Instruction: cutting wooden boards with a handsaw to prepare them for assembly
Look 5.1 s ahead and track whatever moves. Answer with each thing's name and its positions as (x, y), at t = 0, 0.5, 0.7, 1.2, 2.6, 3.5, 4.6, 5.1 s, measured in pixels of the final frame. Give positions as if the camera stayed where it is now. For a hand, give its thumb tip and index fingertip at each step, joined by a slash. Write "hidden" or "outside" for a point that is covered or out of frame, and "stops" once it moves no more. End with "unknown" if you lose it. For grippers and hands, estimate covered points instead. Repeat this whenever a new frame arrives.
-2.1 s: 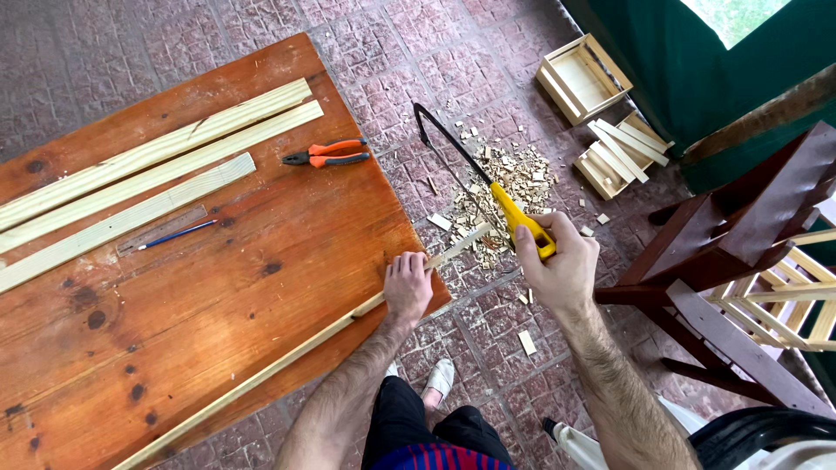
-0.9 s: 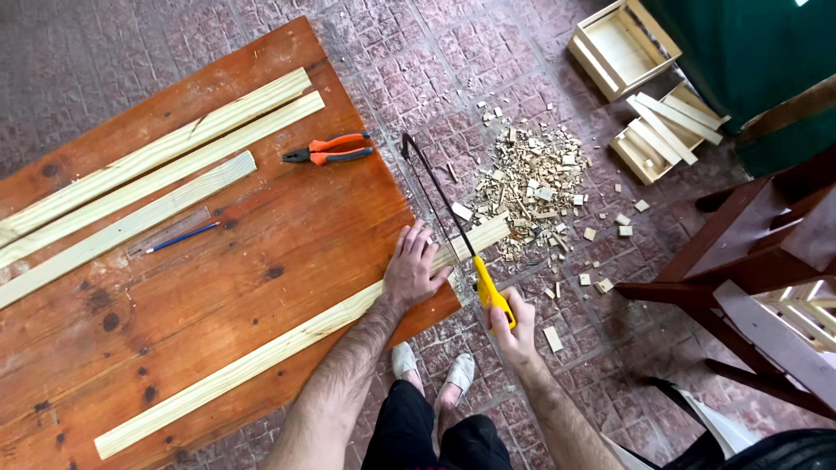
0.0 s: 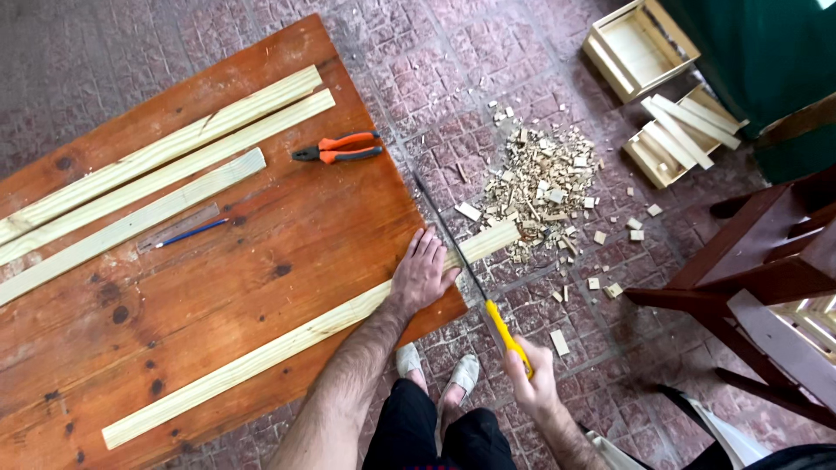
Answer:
hacksaw with yellow handle: (478, 285) (459, 254) (474, 261) (448, 223) (452, 237) (441, 224) (454, 236) (453, 234)
long pale wooden board: (316, 330) (312, 342) (311, 340) (304, 342) (302, 342) (298, 344) (306, 338) (305, 342)
right hand: (508, 352)/(510, 371) (470, 296)/(474, 300) (493, 302)/(501, 302) (445, 229)/(469, 252) (455, 264)/(463, 278) (445, 242)/(451, 253) (466, 270)/(474, 280) (494, 270)/(483, 290)

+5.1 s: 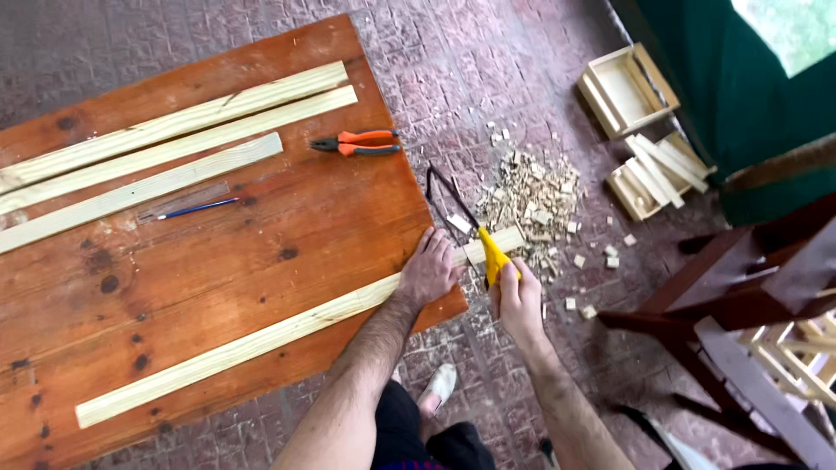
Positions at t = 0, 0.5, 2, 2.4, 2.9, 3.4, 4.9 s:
hacksaw with yellow handle: (474, 227) (485, 247) (458, 219) (463, 217) (472, 231) (467, 215) (483, 241)
right hand: (511, 263)/(496, 283) (511, 286)/(506, 296) (462, 212)/(477, 215) (470, 225)/(478, 226) (480, 256)/(484, 250) (479, 255)/(480, 241) (502, 286)/(503, 276)

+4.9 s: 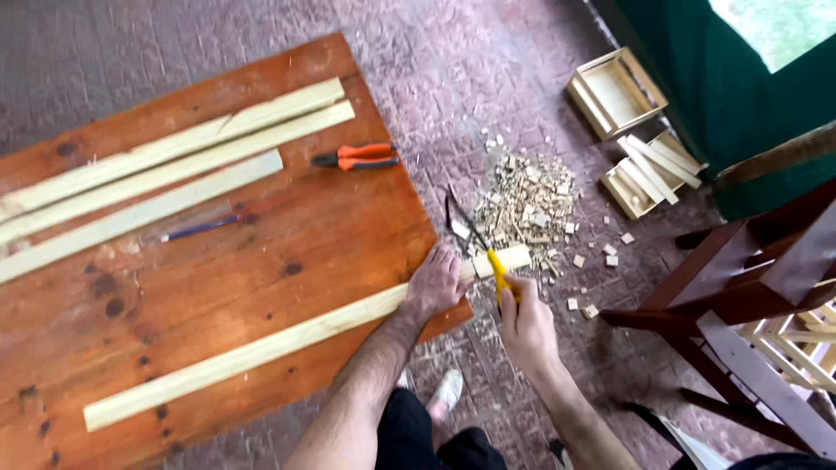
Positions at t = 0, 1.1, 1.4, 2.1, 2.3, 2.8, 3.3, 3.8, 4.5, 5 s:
hacksaw with yellow handle: (483, 248) (474, 261) (499, 243) (497, 220) (454, 230) (347, 273) (329, 228) (322, 222) stops
long pale wooden board: (311, 333) (285, 344) (286, 342) (282, 344) (282, 348) (268, 344) (222, 346) (216, 345) (248, 324) (249, 321)
left hand: (475, 283)/(456, 260) (474, 280)/(457, 257) (475, 281)/(456, 258) (431, 302)/(417, 279) (378, 324)/(358, 299) (322, 336)/(306, 315) (278, 335)/(263, 314) (256, 345)/(241, 322) (228, 347)/(207, 324) (220, 354)/(200, 330)
right hand: (505, 292)/(506, 281) (504, 306)/(503, 289) (516, 296)/(516, 280) (509, 288)/(509, 282) (475, 305)/(481, 293) (394, 340)/(393, 318) (394, 251)/(386, 241) (339, 315)/(329, 283) (361, 298)/(353, 267) (362, 282)/(350, 256)

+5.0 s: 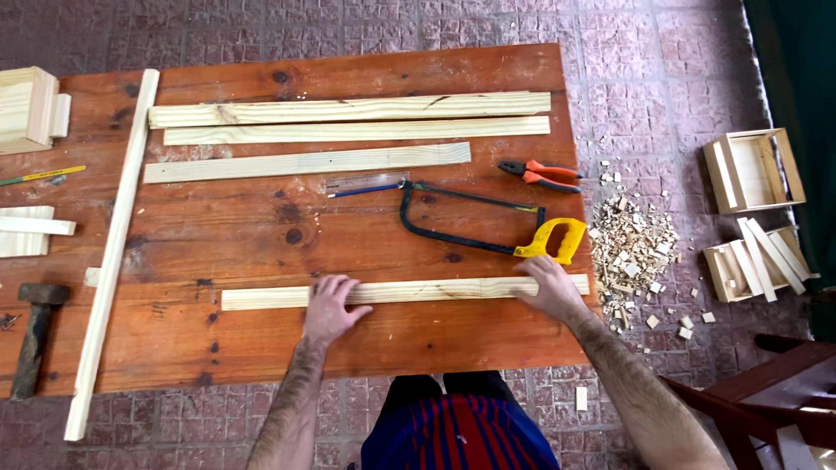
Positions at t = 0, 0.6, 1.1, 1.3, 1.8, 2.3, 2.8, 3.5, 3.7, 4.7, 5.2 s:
hacksaw with yellow handle: (490, 223) (487, 225) (488, 228) (501, 232) (596, 243) (669, 260) (651, 259) (643, 265) (644, 266) (641, 289) (634, 283)
long pale wooden board: (405, 291) (408, 293) (412, 294) (409, 294) (426, 292) (507, 277) (534, 281) stops
left hand: (369, 309)/(358, 282) (484, 306)/(480, 281) (484, 306)/(482, 279) (482, 303)/(481, 279) (503, 300)/(503, 279) (587, 289)/(589, 267) (610, 285)/(604, 260) (610, 283)/(597, 261) (614, 284)/(604, 260) (607, 287)/(604, 265) (603, 287)/(605, 265)
right hand: (515, 294)/(514, 268) (531, 270)/(538, 245) (545, 268)/(555, 256) (558, 276)/(571, 266) (639, 334)/(647, 333) (681, 336)/(662, 344) (676, 324)/(658, 340) (665, 329)/(650, 342) (662, 333)/(648, 344) (666, 354)/(652, 367) (657, 352)/(644, 363)

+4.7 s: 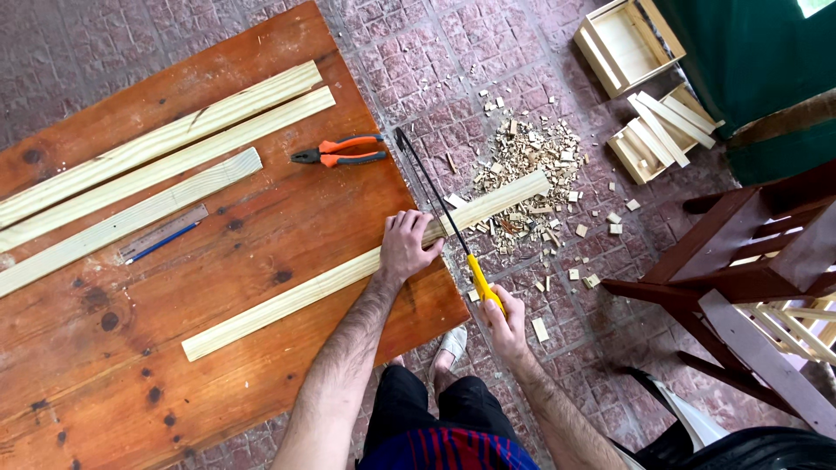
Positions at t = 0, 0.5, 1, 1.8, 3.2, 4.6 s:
hacksaw with yellow handle: (458, 235) (452, 231) (443, 220) (440, 210) (435, 211) (436, 204)
right hand: (488, 298)/(483, 315) (481, 298)/(476, 313) (470, 287)/(467, 304) (464, 274)/(461, 289) stops

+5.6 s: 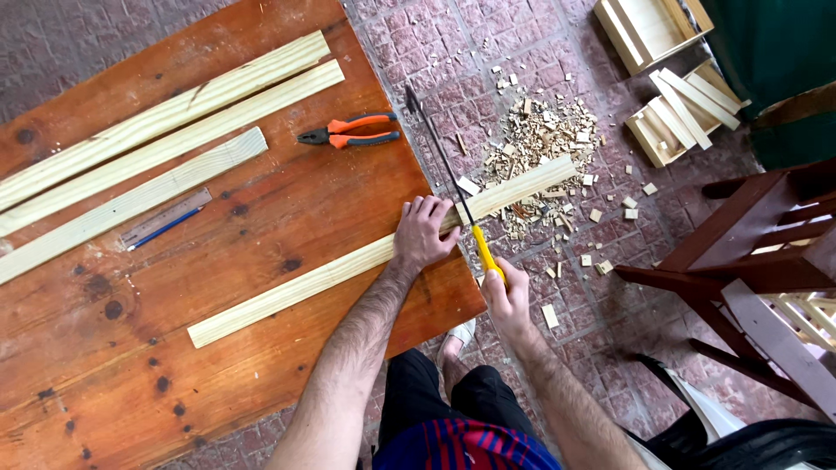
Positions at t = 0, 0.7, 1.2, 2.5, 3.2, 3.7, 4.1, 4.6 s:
right hand: (490, 271)/(486, 292) (486, 264)/(483, 285) (489, 261)/(486, 284) (488, 267)/(483, 288) (492, 259)/(488, 280) (491, 257)/(485, 281) (486, 258)/(483, 280) (482, 252)/(477, 273)

